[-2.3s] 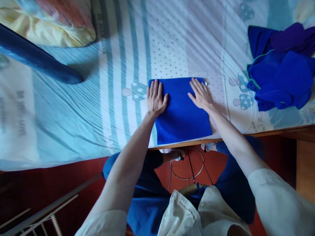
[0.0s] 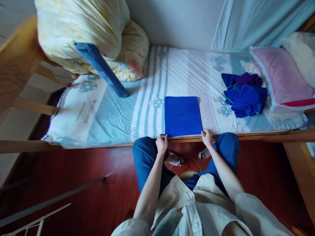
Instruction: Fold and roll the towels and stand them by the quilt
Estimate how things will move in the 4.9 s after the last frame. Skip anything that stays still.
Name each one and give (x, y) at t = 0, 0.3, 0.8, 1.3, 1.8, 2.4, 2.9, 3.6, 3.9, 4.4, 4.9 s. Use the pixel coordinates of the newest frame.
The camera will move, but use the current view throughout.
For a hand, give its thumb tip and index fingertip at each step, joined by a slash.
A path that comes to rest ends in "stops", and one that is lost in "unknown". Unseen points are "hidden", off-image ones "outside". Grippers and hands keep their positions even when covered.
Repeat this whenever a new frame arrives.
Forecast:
royal blue towel: (183, 116) (183, 117) (183, 119) (183, 116) (183, 120) (183, 121) (183, 120) (183, 120) (183, 120) (183, 119) (182, 123)
left hand: (166, 134)/(165, 135) (165, 135)/(164, 134) (163, 135)/(164, 133) (165, 128)/(164, 128) (165, 131)/(165, 132) (165, 130)/(164, 133) (165, 130)/(164, 132) (168, 137)/(172, 129) (168, 137)/(173, 130) (166, 128)/(166, 126) (163, 132)/(163, 132)
right hand: (202, 131)/(202, 130) (202, 131)/(203, 131) (201, 131)/(201, 131) (199, 125)/(200, 126) (200, 128)/(201, 129) (201, 128)/(201, 129) (201, 128)/(201, 129) (198, 134)/(194, 128) (199, 133)/(193, 130) (199, 125)/(200, 126) (199, 128)/(200, 131)

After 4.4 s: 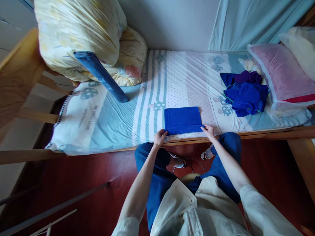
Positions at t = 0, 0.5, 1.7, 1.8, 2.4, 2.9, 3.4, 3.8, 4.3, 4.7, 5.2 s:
left hand: (166, 131)/(166, 129) (164, 135)/(164, 135) (164, 136)/(163, 135) (164, 136)/(163, 133) (168, 139)/(171, 132) (168, 139)/(172, 134) (167, 133)/(166, 131) (165, 133)/(164, 134) (163, 133)/(163, 134) (164, 133)/(164, 133) (171, 138)/(173, 129)
right hand: (200, 126)/(201, 126) (199, 129)/(201, 132) (200, 131)/(201, 132) (201, 131)/(201, 130) (199, 135)/(195, 130) (200, 135)/(194, 131) (197, 126)/(198, 125) (199, 126)/(201, 129) (199, 127)/(201, 129) (199, 126)/(200, 127) (197, 133)/(194, 128)

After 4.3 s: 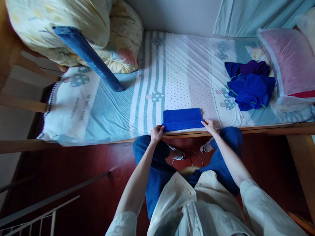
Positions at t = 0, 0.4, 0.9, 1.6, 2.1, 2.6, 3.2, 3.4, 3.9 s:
royal blue towel: (183, 119) (183, 120) (182, 119) (183, 123) (182, 122) (182, 125) (181, 125) (180, 123) (173, 117)
left hand: (163, 126)/(163, 127) (164, 126)/(163, 126) (171, 131)/(173, 122) (166, 133)/(170, 126) (163, 123)/(163, 124) (163, 124)/(163, 125) (165, 126)/(162, 126) (166, 124)/(164, 123) (163, 112)/(163, 108)
right hand: (200, 120)/(202, 123) (200, 120)/(201, 121) (198, 127)/(195, 121) (201, 126)/(197, 122) (199, 120)/(199, 116) (199, 121)/(198, 118) (200, 122)/(196, 118) (195, 123)/(192, 116) (166, 120)/(165, 114)

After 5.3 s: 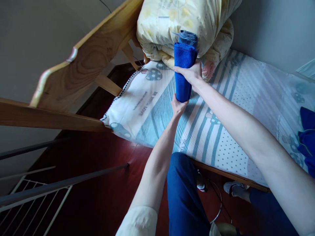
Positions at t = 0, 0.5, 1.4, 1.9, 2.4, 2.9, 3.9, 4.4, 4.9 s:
royal blue towel: (184, 72) (184, 77) (185, 83) stops
royal blue towel: (309, 152) (309, 152) (309, 152) (309, 152) (309, 152) outside (270, 177) (260, 179) (258, 184)
left hand: (188, 100)/(181, 95) (188, 101)/(180, 97) (187, 111)/(169, 103) (187, 144)/(182, 139) unknown
right hand: (173, 67)/(180, 65) (179, 76)/(182, 69) (207, 103)/(211, 97) (313, 181)/outside outside outside outside outside outside

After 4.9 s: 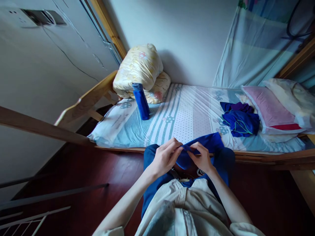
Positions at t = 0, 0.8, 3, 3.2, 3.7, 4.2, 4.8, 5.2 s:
royal blue towel: (198, 147) (161, 146) (186, 115) (183, 108) (181, 124) (181, 129) stops
left hand: (181, 146)/(183, 148) (109, 113)/(102, 119) (134, 102)/(134, 103) (132, 103)/(133, 104) (146, 131)/(148, 131) (145, 140)/(147, 142) (173, 135)/(173, 129) (172, 136)/(172, 130)
right hand: (189, 150)/(188, 150) (213, 145)/(211, 145) (232, 110)/(230, 109) (230, 112)/(227, 111) (214, 133)/(211, 133) (217, 141)/(215, 142) (175, 132)/(174, 127) (182, 134)/(183, 128)

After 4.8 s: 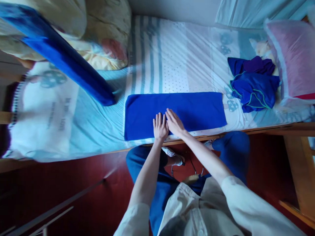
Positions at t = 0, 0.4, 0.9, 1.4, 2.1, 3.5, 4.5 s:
left hand: (167, 123)/(164, 114) (165, 124)/(163, 114) (166, 124)/(163, 115) (165, 124)/(163, 114) (143, 122)/(140, 114) (173, 115)/(171, 105) (173, 114)/(171, 105)
right hand: (169, 120)/(165, 111) (179, 119)/(178, 110) (220, 116)/(221, 109) (177, 118)/(178, 110) (178, 118)/(178, 110) (178, 118)/(178, 110) (211, 101)/(213, 94)

